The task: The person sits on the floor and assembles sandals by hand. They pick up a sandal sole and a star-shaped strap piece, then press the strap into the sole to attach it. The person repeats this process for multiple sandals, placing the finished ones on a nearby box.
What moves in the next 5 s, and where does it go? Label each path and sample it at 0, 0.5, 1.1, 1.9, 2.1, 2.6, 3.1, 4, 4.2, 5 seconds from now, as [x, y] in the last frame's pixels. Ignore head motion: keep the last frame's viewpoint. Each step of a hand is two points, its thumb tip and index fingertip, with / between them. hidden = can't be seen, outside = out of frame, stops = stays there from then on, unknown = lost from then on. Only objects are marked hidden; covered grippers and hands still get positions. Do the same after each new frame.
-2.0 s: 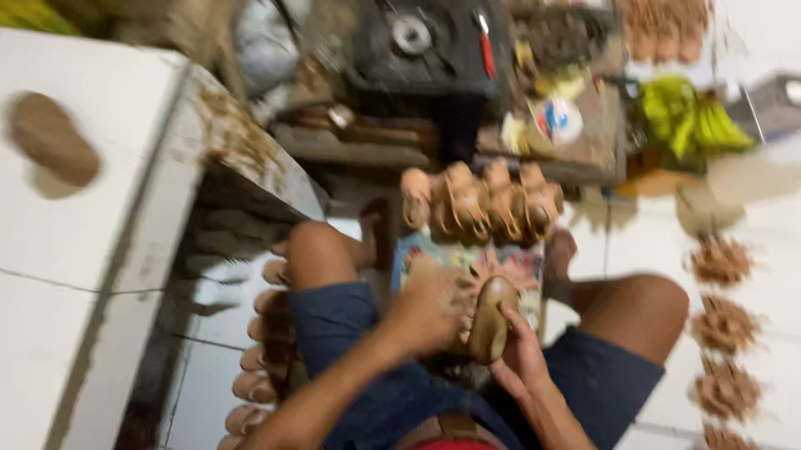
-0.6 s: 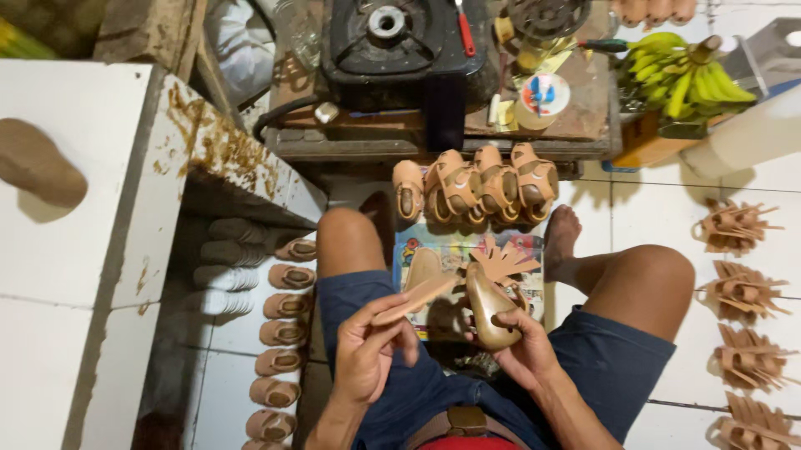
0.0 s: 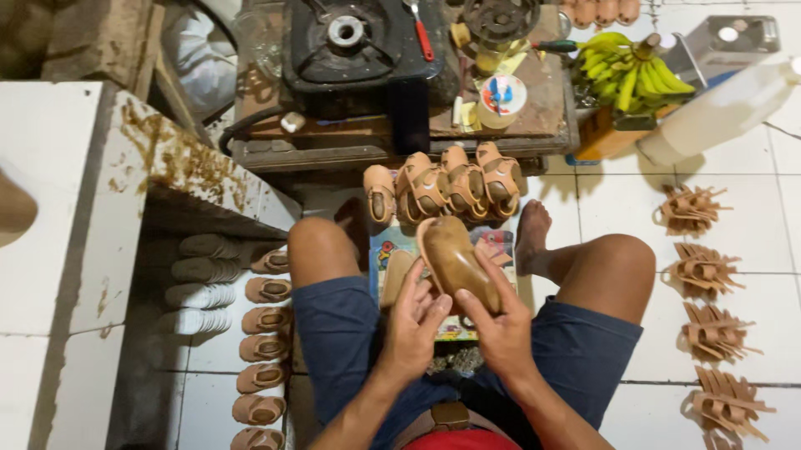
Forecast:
brown shoe last: [458, 265] [471, 281] [452, 266] [480, 324] [517, 382] [528, 384] [476, 293] [418, 262] [422, 283] [466, 279]
tan sandal insole: [432, 250] [454, 262] hidden hidden [515, 355] [527, 356] [467, 274] hidden hidden hidden
tan star-shaped strap piece: [493, 256] [493, 256] [493, 256] [493, 256] [493, 256] [493, 256] [493, 256] [493, 256] [484, 258] [511, 238]
left hand: [440, 294]/[420, 254] [494, 326]/[437, 234] [473, 298]/[425, 234] [486, 355]/[460, 271] [528, 439]/[514, 317] [542, 446]/[524, 323] [502, 340]/[448, 246] [434, 281]/[394, 235] [438, 298]/[401, 250] [476, 348]/[493, 288]
right hand: [467, 295]/[480, 256] [480, 321]/[508, 282] [463, 318]/[491, 278] [522, 312]/[476, 289] [557, 344]/[503, 322] [564, 349]/[522, 337] [492, 336]/[516, 299] [483, 320]/[497, 286] [489, 316]/[496, 299] [530, 254]/[527, 255]

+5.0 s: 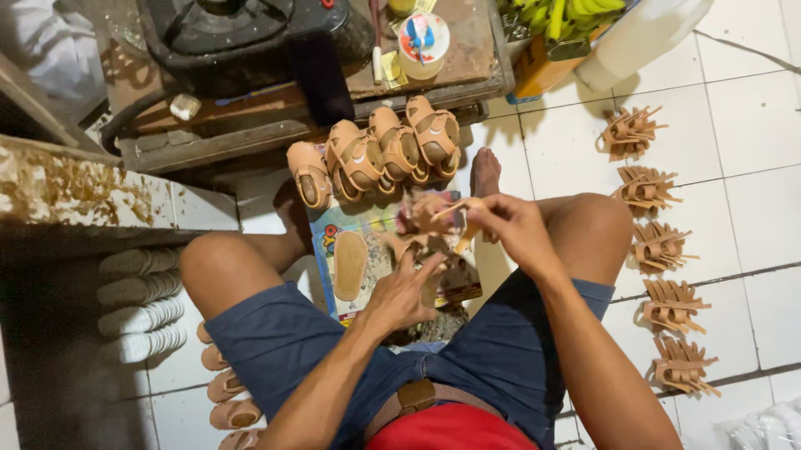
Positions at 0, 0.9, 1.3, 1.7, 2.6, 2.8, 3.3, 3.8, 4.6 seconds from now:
brown shoe last: [413, 250] [375, 245] [423, 268] [415, 265] [363, 250] [346, 248] [383, 292] [365, 288] [396, 340]
tan star-shaped strap piece: [438, 215] [492, 295] [451, 313] [429, 315] [262, 331] [277, 311] [294, 310] [284, 298] [361, 332]
tan star-shaped strap piece: [423, 219] [440, 237] stops
left hand: [434, 318]/[441, 254] [392, 269]/[346, 208] [454, 337]/[385, 220] [445, 334]/[380, 216] [376, 270]/[340, 226] [375, 273]/[334, 225] [391, 282]/[393, 262] [395, 295]/[394, 264] [424, 367]/[424, 295]
right hand: [472, 215]/[469, 214] [459, 279]/[470, 252] [443, 303]/[470, 270] [446, 297]/[463, 267] [419, 322]/[423, 310] [417, 323]/[425, 308] [398, 322]/[402, 304] [395, 313]/[402, 304] [432, 306]/[449, 280]

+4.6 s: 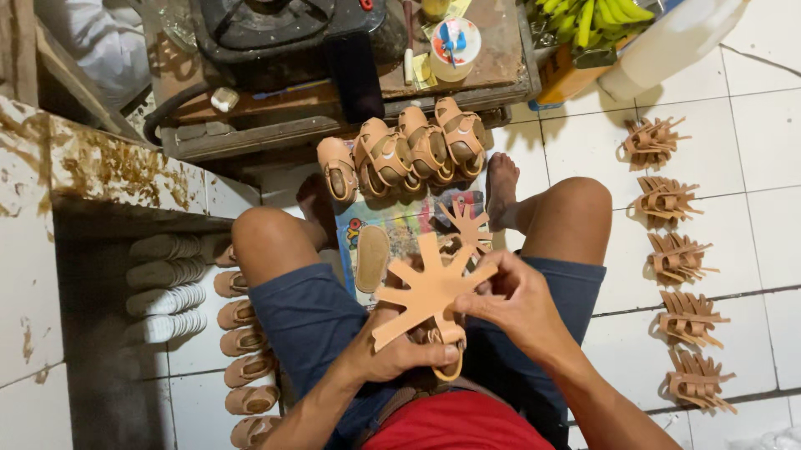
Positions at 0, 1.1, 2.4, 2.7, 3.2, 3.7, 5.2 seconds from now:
brown shoe last: [425, 328] [438, 397] [434, 402] [435, 404] [443, 416] stops
tan star-shaped strap piece: [436, 290] [448, 403] [438, 398] stops
left hand: [453, 355]/[453, 287] [462, 431]/[443, 347] [443, 423]/[435, 362] [425, 428]/[425, 372] [431, 415]/[422, 378] [428, 422]/[420, 381] [431, 418]/[426, 374]
right hand: [460, 298]/[476, 275] [461, 420]/[477, 392] [446, 413]/[438, 378] [449, 419]/[440, 386] [450, 415]/[438, 379] [449, 414]/[433, 373] [446, 415]/[435, 382]

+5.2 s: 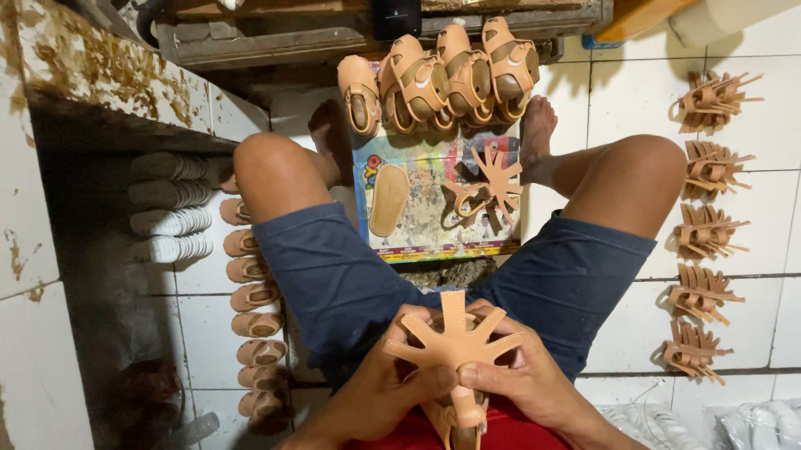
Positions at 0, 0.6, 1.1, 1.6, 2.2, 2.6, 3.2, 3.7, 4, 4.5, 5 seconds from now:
brown shoe last: [458, 378] [458, 378] [459, 378] [460, 376] [459, 380] [458, 382] [460, 382] [458, 379] [453, 388] [436, 390] [431, 388]
tan star-shaped strap piece: [456, 351] [456, 349] [454, 352] [457, 348] [456, 352] [455, 352] [456, 353] [454, 352] [443, 361] [420, 369] [408, 369]
left hand: [450, 375]/[445, 328] [448, 376]/[442, 330] [450, 379]/[444, 330] [453, 380]/[444, 329] [449, 379]/[442, 334] [449, 382]/[442, 334] [449, 385]/[442, 334] [449, 381]/[443, 331] [435, 390]/[425, 338] [411, 394]/[404, 338] [407, 390]/[397, 324]
right hand: [463, 372]/[452, 336] [469, 371]/[445, 330] [465, 373]/[451, 332] [465, 370]/[451, 330] [469, 376]/[450, 330] [467, 377]/[446, 332] [473, 376]/[447, 328] [469, 372]/[447, 322] [465, 388]/[447, 313] [465, 373]/[452, 364] [469, 366]/[464, 372]

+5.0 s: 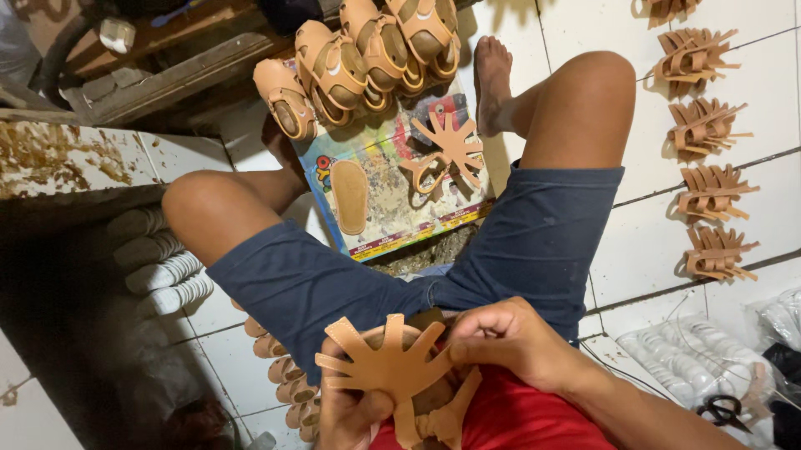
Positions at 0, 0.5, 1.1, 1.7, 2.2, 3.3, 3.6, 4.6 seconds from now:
brown shoe last: [416, 385] [416, 383] [410, 388] [406, 413] [442, 378] [446, 353] [430, 345] [433, 344]
tan star-shaped strap piece: [392, 370] [394, 370] [387, 371] [397, 418] [434, 345] [441, 305] [417, 305] [426, 303]
left hand: [386, 396]/[371, 327] [383, 398]/[370, 327] [375, 402]/[367, 327] [392, 433]/[385, 356] [429, 385]/[420, 321] [404, 325]/[416, 308] [389, 323]/[405, 292] [391, 316]/[406, 299]
right hand: [456, 348]/[453, 355] [449, 350]/[441, 362] [442, 352]/[418, 354] [447, 397]/[363, 339] [454, 367]/[430, 302] [452, 316]/[431, 281] [428, 310]/[405, 276] [443, 306]/[422, 272]

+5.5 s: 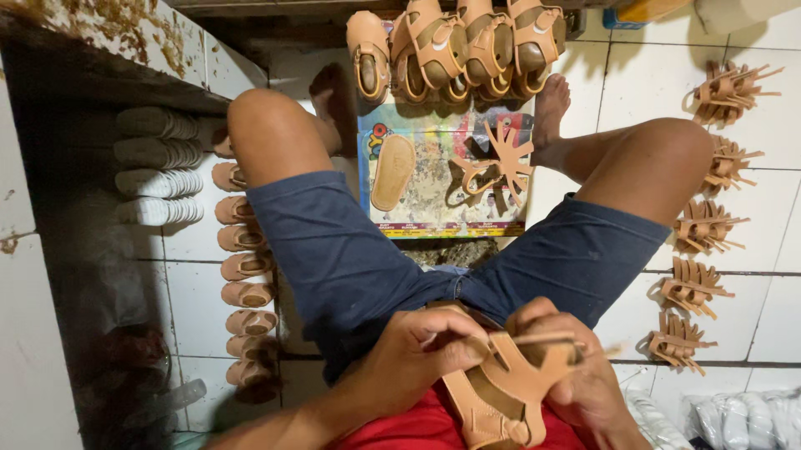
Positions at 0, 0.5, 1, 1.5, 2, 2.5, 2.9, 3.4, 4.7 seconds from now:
brown shoe last: [494, 387] [509, 415] [466, 359] [463, 371] [465, 375] [463, 375] [461, 372] [476, 391] [434, 379]
tan star-shaped strap piece: [516, 373] [451, 434] [469, 337] [479, 354] [476, 356] [474, 360] [476, 360] [478, 397] [428, 365]
left hand: [476, 354]/[482, 350] [486, 427]/[513, 396] [457, 347]/[445, 296] [458, 354]/[451, 315] [466, 368]/[449, 317] [457, 374]/[448, 324] [458, 377]/[449, 328] [464, 428]/[460, 368] [407, 373]/[408, 324]
right hand: [564, 390]/[528, 341] [602, 449]/[547, 435] [469, 354]/[470, 265] [494, 314]/[500, 303] [465, 302]/[480, 306] [485, 300]/[475, 287] [493, 329]/[486, 312] [516, 396]/[497, 369] [462, 329]/[459, 337]

